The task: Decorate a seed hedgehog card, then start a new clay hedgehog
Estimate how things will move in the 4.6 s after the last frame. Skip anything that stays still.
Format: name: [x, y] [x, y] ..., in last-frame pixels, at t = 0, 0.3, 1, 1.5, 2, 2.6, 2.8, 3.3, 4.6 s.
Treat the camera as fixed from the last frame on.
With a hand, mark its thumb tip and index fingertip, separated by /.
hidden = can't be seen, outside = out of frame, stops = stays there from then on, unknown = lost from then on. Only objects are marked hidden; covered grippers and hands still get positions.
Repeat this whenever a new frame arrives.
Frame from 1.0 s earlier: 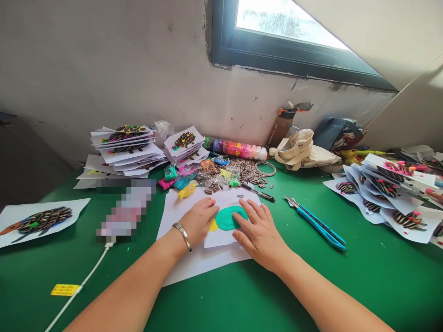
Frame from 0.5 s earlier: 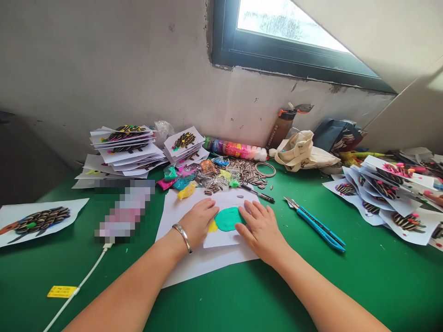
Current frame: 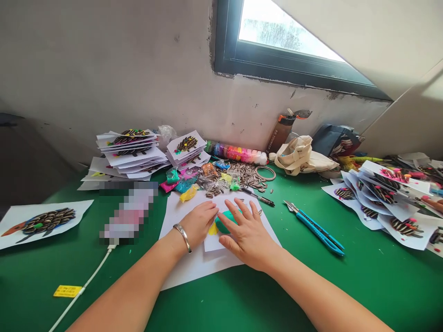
left hand: [215, 215]/[221, 213] [215, 215]/[221, 212] [214, 217]/[220, 215] [210, 214]/[216, 216] [211, 218]/[216, 213] [210, 243]/[208, 220] [209, 243]/[207, 220] unknown
right hand: [221, 238]/[218, 215] [221, 233]/[218, 214] [225, 228]/[223, 215] [227, 226]/[226, 212] [219, 259]/[216, 220] [214, 269]/[209, 228] [214, 269]/[211, 226] [223, 262]/[221, 221] [226, 262]/[224, 221]

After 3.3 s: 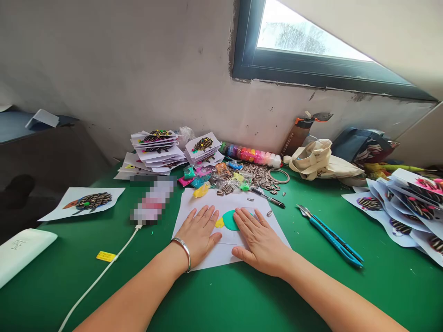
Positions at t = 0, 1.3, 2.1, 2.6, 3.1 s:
right hand: [231, 251]/[231, 216] [234, 253]/[234, 215] [245, 243]/[245, 210] [246, 244]/[244, 212] [244, 248]/[241, 213]

